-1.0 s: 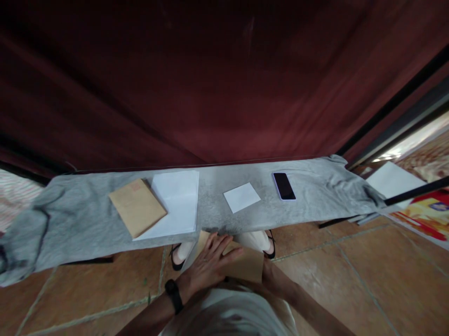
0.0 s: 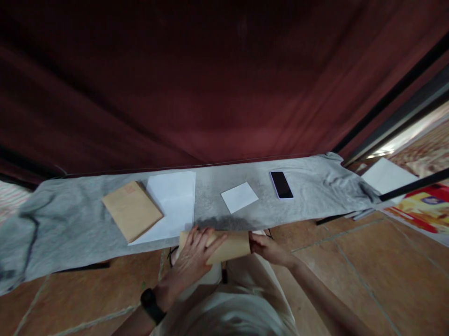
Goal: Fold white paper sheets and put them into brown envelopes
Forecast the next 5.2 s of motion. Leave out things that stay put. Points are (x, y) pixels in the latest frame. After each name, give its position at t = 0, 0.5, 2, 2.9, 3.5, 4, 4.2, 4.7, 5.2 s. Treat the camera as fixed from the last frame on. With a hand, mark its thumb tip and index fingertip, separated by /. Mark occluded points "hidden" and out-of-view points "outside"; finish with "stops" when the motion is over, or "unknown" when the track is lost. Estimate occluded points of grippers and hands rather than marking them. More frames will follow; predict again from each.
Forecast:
brown envelope: (216, 246) (196, 231) (193, 232) (200, 235) (208, 236) (210, 233) (212, 231) (222, 200) (227, 191)
small folded white paper: (239, 197) (238, 197) (242, 216) (237, 224) (234, 223) (236, 221) (238, 219) hidden hidden
left hand: (207, 258)/(222, 236) (196, 243)/(189, 221) (196, 241)/(190, 222) (200, 245)/(199, 224) (204, 246)/(206, 224) (206, 243)/(209, 221) (207, 242)/(210, 221) (209, 224)/(195, 205) (240, 220)/(235, 212)

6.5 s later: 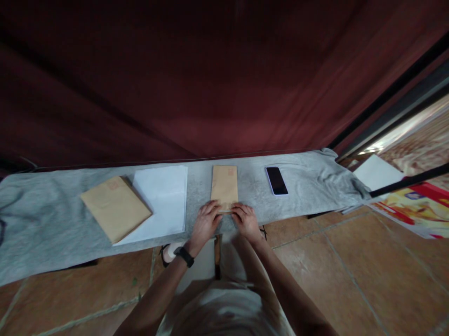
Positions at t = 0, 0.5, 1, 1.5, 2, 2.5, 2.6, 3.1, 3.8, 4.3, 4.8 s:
left hand: (220, 216)/(223, 209) (217, 208)/(220, 208) (220, 221)/(226, 211) (226, 214)/(229, 203) (230, 184)/(233, 176) (229, 188)/(235, 181) (229, 192)/(235, 185) (226, 210)/(232, 199) (224, 227)/(224, 209) stops
right hand: (233, 215)/(230, 212) (234, 210)/(233, 210) (227, 214)/(223, 206) (225, 222)/(222, 211) (224, 221)/(221, 209) (225, 221)/(221, 208) (225, 220)/(221, 209) (225, 221)/(221, 211) (221, 209)/(217, 199) (215, 188)/(213, 180) (220, 207)/(217, 197)

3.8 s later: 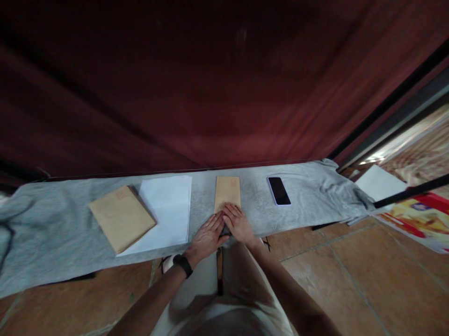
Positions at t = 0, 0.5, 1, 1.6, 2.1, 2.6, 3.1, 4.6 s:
left hand: (228, 238)/(227, 219) (228, 237)/(228, 218) (229, 238)/(227, 219) (221, 227)/(223, 214) (219, 216)/(217, 204) (224, 217)/(218, 204) (214, 221)/(214, 211) (227, 242)/(229, 225)
right hand: (225, 219)/(221, 209) (219, 198)/(217, 190) (224, 217)/(221, 207) (230, 232)/(227, 219) (229, 227)/(228, 214) (234, 213)/(231, 217) (231, 224)/(226, 224) (233, 233)/(228, 226)

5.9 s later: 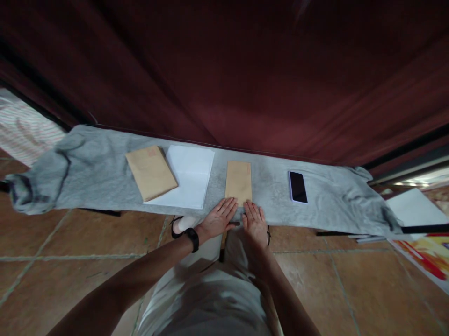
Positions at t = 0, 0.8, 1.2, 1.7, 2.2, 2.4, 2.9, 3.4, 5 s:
brown envelope: (239, 183) (238, 183) (239, 183) (252, 179) (273, 185) (274, 185) (274, 185) stops
left hand: (235, 227)/(239, 206) (233, 224)/(236, 205) (231, 222)/(230, 203) (232, 215)/(233, 197) (232, 217)/(232, 200) (232, 216)/(232, 200) (232, 217)/(232, 200) (232, 216)/(232, 200) (202, 202)/(197, 195)
right hand: (245, 216)/(245, 204) (247, 216)/(246, 204) (251, 206)/(250, 199) (268, 195)/(265, 194) (290, 201)/(287, 199) (293, 203)/(288, 200) (288, 201)/(286, 199) (264, 195)/(269, 186) (262, 200)/(262, 190)

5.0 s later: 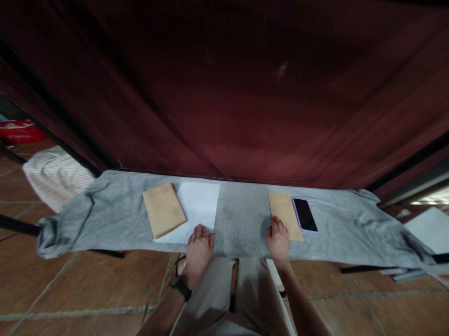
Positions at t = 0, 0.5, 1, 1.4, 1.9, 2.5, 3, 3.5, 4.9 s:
white paper sheet: (194, 212) (198, 214) (237, 219) (243, 217) (241, 215) (240, 217) (239, 217) (241, 214) (243, 214)
left hand: (211, 236)/(206, 228) (219, 234)/(220, 222) (258, 250)/(255, 237) (230, 238)/(232, 226) (242, 229)/(242, 216) (239, 204)/(235, 194) (249, 198)/(250, 191) (245, 225)/(248, 214) (230, 245)/(242, 237)
right hand: (272, 230)/(270, 219) (270, 228)/(267, 219) (257, 230)/(253, 229) (266, 226)/(260, 223) (254, 229)/(253, 217) (249, 229)/(250, 216) (248, 229)/(250, 216) (250, 229)/(250, 216) (247, 246)/(243, 233)

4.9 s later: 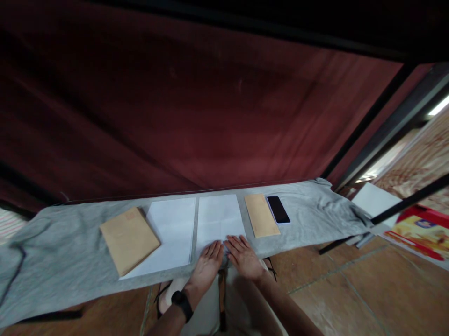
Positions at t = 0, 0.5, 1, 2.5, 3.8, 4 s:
left hand: (212, 260)/(224, 248) (195, 266)/(210, 249) (197, 267)/(208, 254) (200, 224)/(200, 228) (202, 212)/(200, 213) (202, 211)/(200, 211)
right hand: (229, 256)/(224, 243) (242, 253)/(235, 243) (249, 256)/(240, 247) (240, 225)/(241, 218) (237, 213)/(239, 209) (237, 212)/(240, 208)

